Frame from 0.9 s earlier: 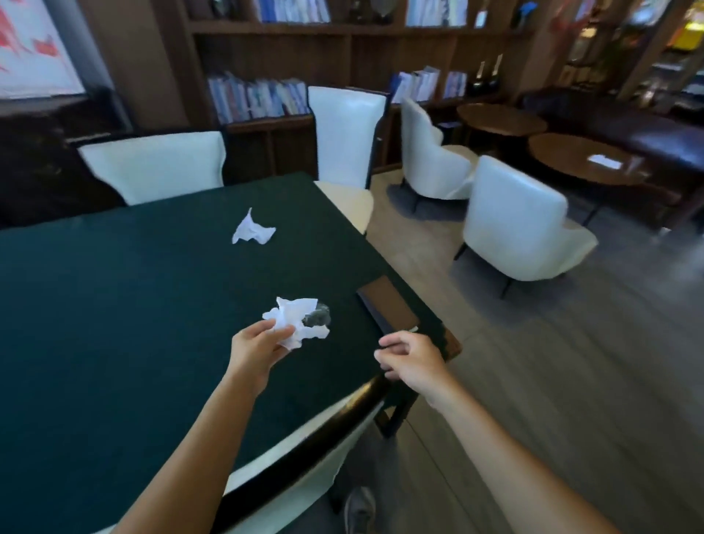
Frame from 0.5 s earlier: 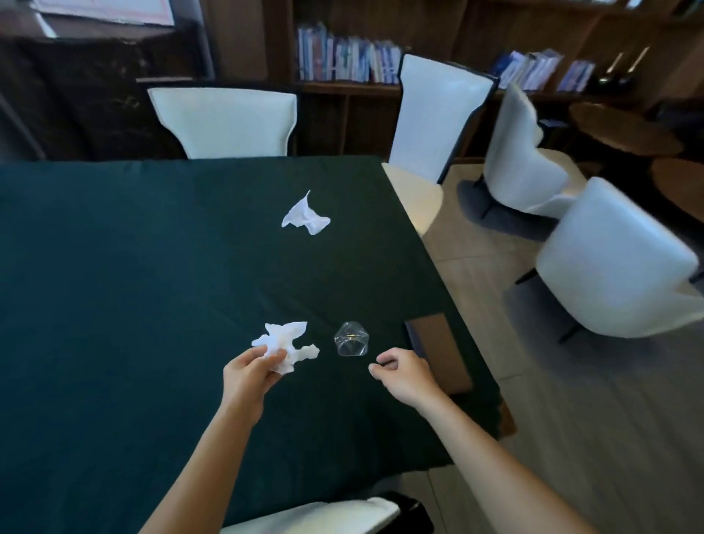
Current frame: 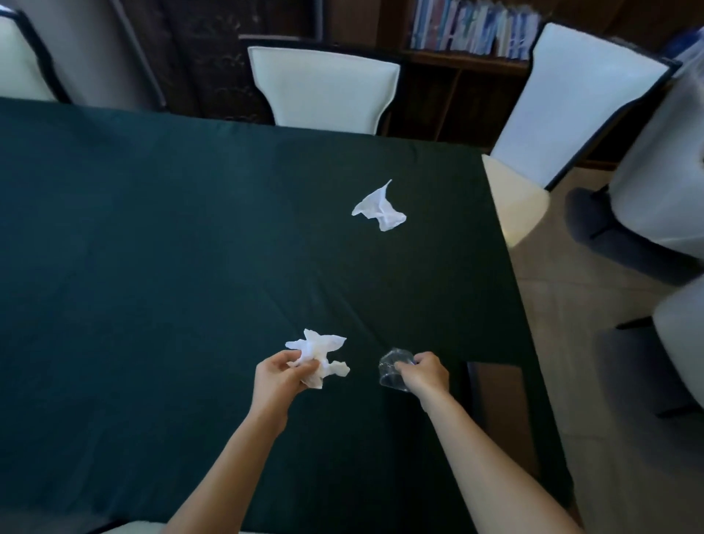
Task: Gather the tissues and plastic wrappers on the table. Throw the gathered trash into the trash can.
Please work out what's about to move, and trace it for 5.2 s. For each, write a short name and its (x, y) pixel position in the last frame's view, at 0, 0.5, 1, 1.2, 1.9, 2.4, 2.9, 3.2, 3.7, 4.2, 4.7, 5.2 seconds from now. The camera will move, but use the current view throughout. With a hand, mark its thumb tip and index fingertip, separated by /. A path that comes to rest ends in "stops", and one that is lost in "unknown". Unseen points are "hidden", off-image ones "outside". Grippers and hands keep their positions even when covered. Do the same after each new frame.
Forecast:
crumpled white tissue wad: (318, 356) (372, 285) (361, 251) (345, 248) (226, 266) outside hidden hidden hidden hidden hidden outside
clear plastic wrapper: (395, 369) (379, 298) (368, 267) (352, 264) (241, 281) outside hidden hidden hidden hidden hidden hidden
loose white tissue: (380, 209) (380, 209) (380, 209) (380, 209) (253, 247) outside hidden hidden hidden hidden hidden hidden
left hand: (314, 366)/(315, 364) (369, 288)/(381, 292) (363, 262)/(361, 260) (346, 259)/(344, 256) (243, 264)/(239, 272) outside unknown
right hand: (398, 362)/(409, 362) (385, 285)/(384, 280) (373, 238)/(365, 240) (372, 228)/(371, 219) (255, 234)/(247, 240) outside unknown

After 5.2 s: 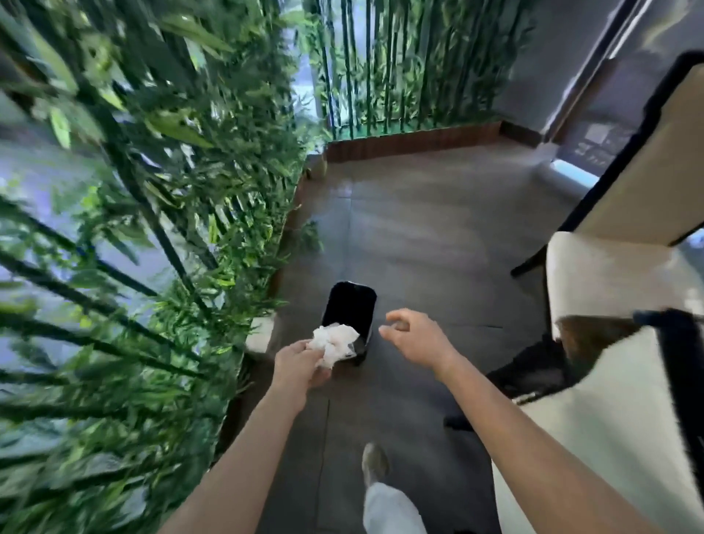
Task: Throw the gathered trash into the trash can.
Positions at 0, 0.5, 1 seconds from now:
crumpled white tissue wad: (334, 342) (340, 310) (340, 296)
left hand: (319, 358)/(322, 348) (337, 323)/(336, 324) (328, 273)/(330, 285)
right hand: (381, 329)/(385, 319) (370, 330)/(370, 326) (374, 299)/(381, 295)

